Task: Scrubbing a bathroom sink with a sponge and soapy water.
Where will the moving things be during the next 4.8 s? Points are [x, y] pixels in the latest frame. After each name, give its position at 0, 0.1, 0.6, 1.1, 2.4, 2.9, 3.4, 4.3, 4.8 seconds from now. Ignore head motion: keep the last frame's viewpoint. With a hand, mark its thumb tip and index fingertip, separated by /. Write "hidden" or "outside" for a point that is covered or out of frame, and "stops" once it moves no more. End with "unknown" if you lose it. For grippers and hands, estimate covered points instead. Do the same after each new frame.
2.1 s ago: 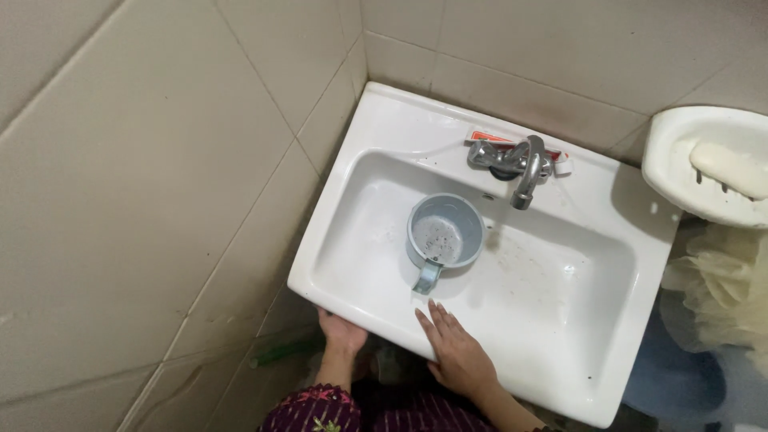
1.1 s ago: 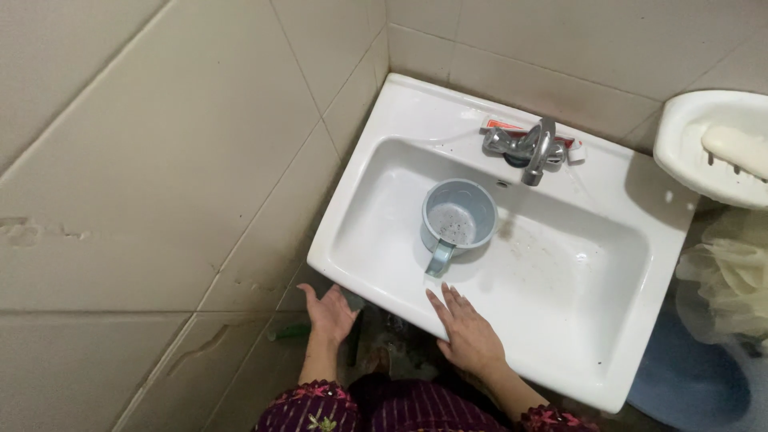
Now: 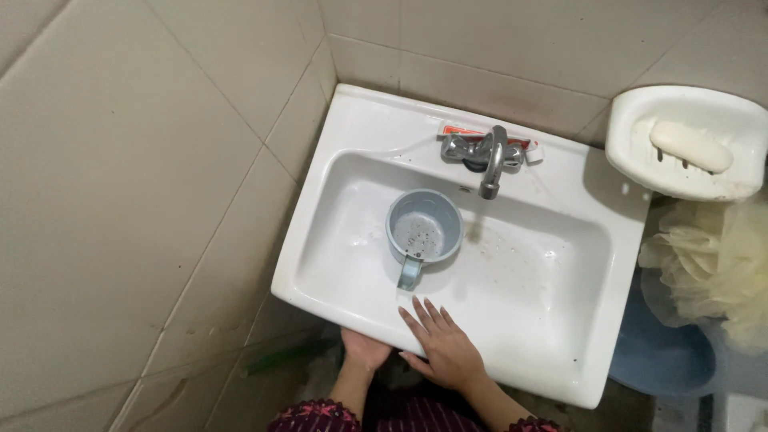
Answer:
dark green scouring pad: hidden hidden hidden [394, 347] [429, 312] [534, 149] [466, 178] [496, 121] hidden
left hand: [348, 305]/[375, 290] [356, 306]/[384, 292] [380, 320]/[423, 318] [381, 328]/[387, 336] [425, 300]/[426, 276] [391, 227]/[392, 213] [407, 221]/[410, 214] [461, 194]/[471, 174] [451, 189]/[475, 178]
right hand: [404, 356]/[404, 307] [403, 352]/[404, 305] [409, 343]/[405, 303] [408, 336]/[406, 303] [438, 278]/[410, 294] [587, 143]/[548, 145] [452, 180]/[458, 164] [502, 98]/[485, 139] [485, 107]/[489, 139]

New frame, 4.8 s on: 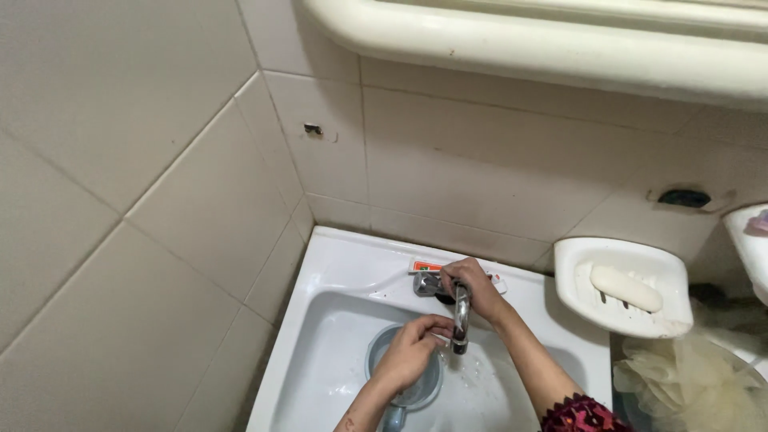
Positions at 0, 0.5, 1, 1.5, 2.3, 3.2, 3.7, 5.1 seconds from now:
dark green scouring pad: hidden hidden hidden hidden hidden [521, 300] [473, 284] [474, 281]
left hand: [432, 338]/[453, 325] [423, 330]/[437, 319] [417, 332]/[431, 324] [419, 333]/[433, 326] [422, 319]/[438, 330] [467, 297]/[477, 317] stops
right hand: [453, 262]/[460, 287] [441, 330]/[450, 332] [441, 348]/[462, 339] [451, 364]/[461, 357] [435, 347]/[445, 345] [537, 293]/[525, 295] [470, 311]/[469, 280] [472, 305]/[471, 282]

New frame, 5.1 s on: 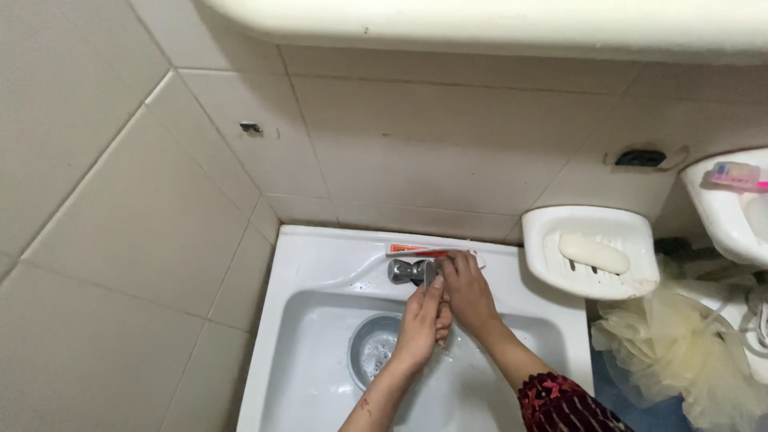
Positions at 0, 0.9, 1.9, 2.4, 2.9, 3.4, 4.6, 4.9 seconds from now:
dark green scouring pad: [445, 260] [453, 260] [450, 260] [448, 253] [470, 299] [409, 325] [409, 271] [401, 266]
red and white toothpaste tube: [431, 251] [431, 251] [431, 251] [431, 251] [431, 251] [431, 251] [447, 259] [447, 256]
left hand: [438, 284]/[448, 301] [436, 282]/[444, 302] [439, 284]/[449, 299] [439, 283]/[446, 301] [416, 306]/[418, 302] [403, 315]/[393, 312] [410, 275]/[407, 265] [403, 258]/[399, 263]
right hand: [445, 285]/[442, 262] [460, 259]/[454, 265] [444, 269]/[449, 257] [450, 253]/[451, 253] [466, 292]/[461, 297] [422, 310]/[397, 316] [441, 342]/[432, 341] [443, 345]/[430, 346]

